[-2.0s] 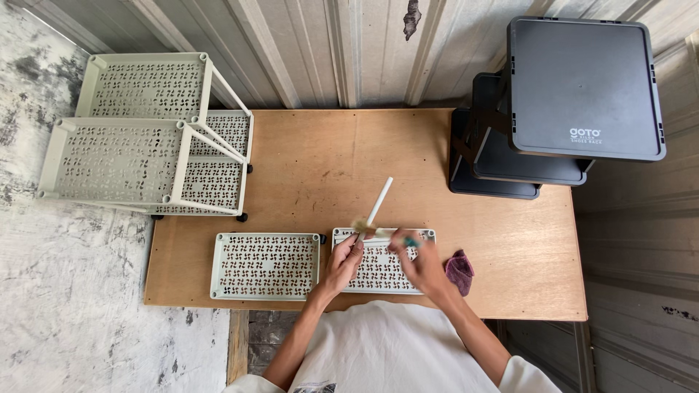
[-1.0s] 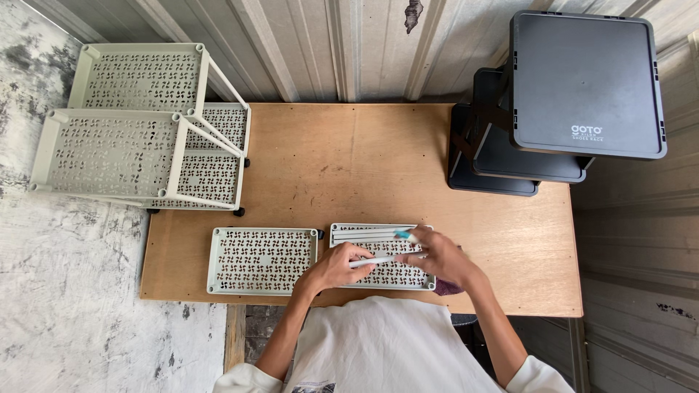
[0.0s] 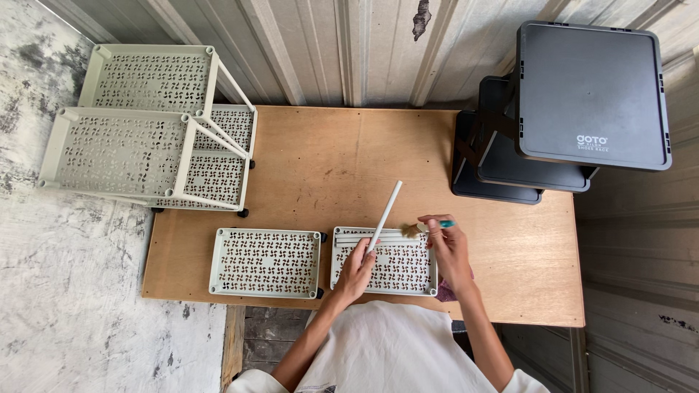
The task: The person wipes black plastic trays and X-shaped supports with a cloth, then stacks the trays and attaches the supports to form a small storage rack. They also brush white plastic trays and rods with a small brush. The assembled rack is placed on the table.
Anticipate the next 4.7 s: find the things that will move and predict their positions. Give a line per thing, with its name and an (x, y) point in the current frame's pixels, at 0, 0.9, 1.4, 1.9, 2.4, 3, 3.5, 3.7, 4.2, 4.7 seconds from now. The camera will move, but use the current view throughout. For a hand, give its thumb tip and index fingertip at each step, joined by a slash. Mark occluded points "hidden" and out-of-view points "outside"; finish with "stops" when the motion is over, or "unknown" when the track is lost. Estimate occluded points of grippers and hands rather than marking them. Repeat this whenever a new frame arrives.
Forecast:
small brush with teal-tipped handle: (427, 226) (398, 244) (419, 225) (419, 220) (410, 229) (401, 244) stops
white plastic rod: (383, 219) (387, 222) (386, 226) (382, 227) (381, 232) (336, 247) (284, 237) (274, 231) (267, 229) (267, 229)
left hand: (373, 250)/(378, 244) (372, 250)/(379, 248) (370, 249)/(377, 261) (366, 248)/(378, 256) (367, 254)/(375, 263) (305, 251)/(314, 243) (266, 245)/(273, 229) (261, 237)/(257, 222) (336, 251)/(331, 240) (354, 250)/(358, 241)
right hand: (431, 224)/(420, 227) (404, 239)/(401, 239) (418, 228)/(412, 229) (415, 226)/(409, 226) (417, 223)/(410, 224) (385, 237)/(383, 242) (384, 245)/(382, 247) (390, 246)/(390, 240) (393, 246)/(394, 233) (389, 241)/(388, 233)

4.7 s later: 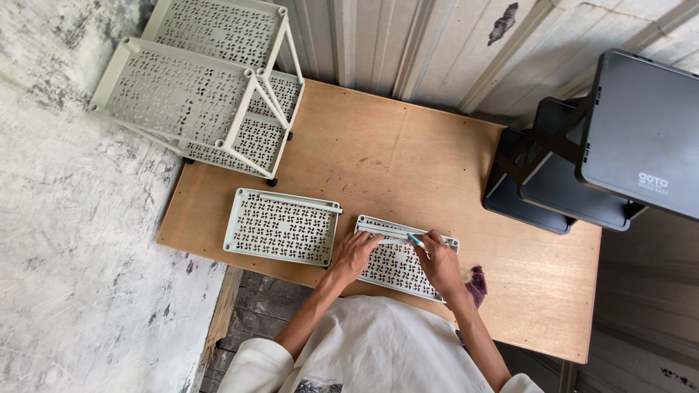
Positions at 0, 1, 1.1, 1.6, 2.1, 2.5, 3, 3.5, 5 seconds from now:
small brush with teal-tipped handle: (428, 252) (428, 218) (411, 235) (431, 212) (420, 214) (419, 223) (441, 225) (417, 253) (425, 243)
white plastic rod: (394, 241) (392, 220) (396, 217) (389, 220) (385, 220) (387, 216) (400, 252) (399, 238) (395, 225)
left hand: (374, 245)/(381, 237) (381, 247)/(388, 245) (381, 247)/(387, 246) (381, 248)/(389, 255) (379, 245)/(382, 246) (373, 241)/(380, 249) (388, 263)/(387, 256) (392, 260)/(387, 235) (383, 251)/(387, 247)
right hand: (415, 243)/(415, 235) (422, 228)/(419, 223) (415, 229)/(411, 228) (427, 219)/(420, 215) (418, 221)/(412, 216) (423, 221)/(415, 220) (431, 222)/(430, 225) (398, 253)/(401, 260) (425, 236)/(420, 237)

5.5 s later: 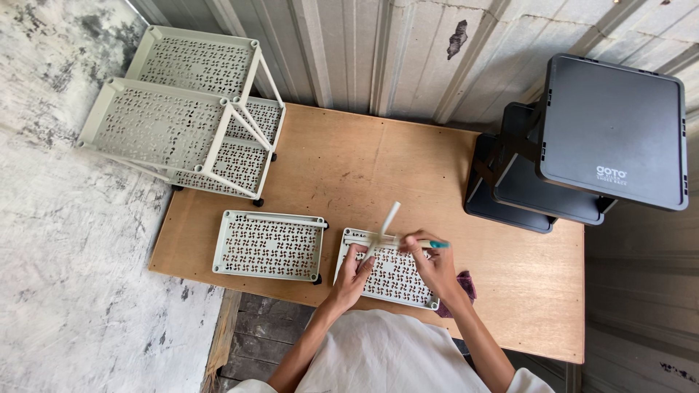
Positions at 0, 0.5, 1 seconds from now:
small brush with teal-tipped handle: (410, 243) (411, 224) (423, 248)
white plastic rod: (380, 235) (362, 242) (297, 229)
left hand: (372, 258)/(371, 250) (349, 255)/(353, 255) (274, 234)/(284, 225)
right hand: (406, 237)/(403, 237) (409, 222)/(407, 222) (411, 244)/(414, 251)

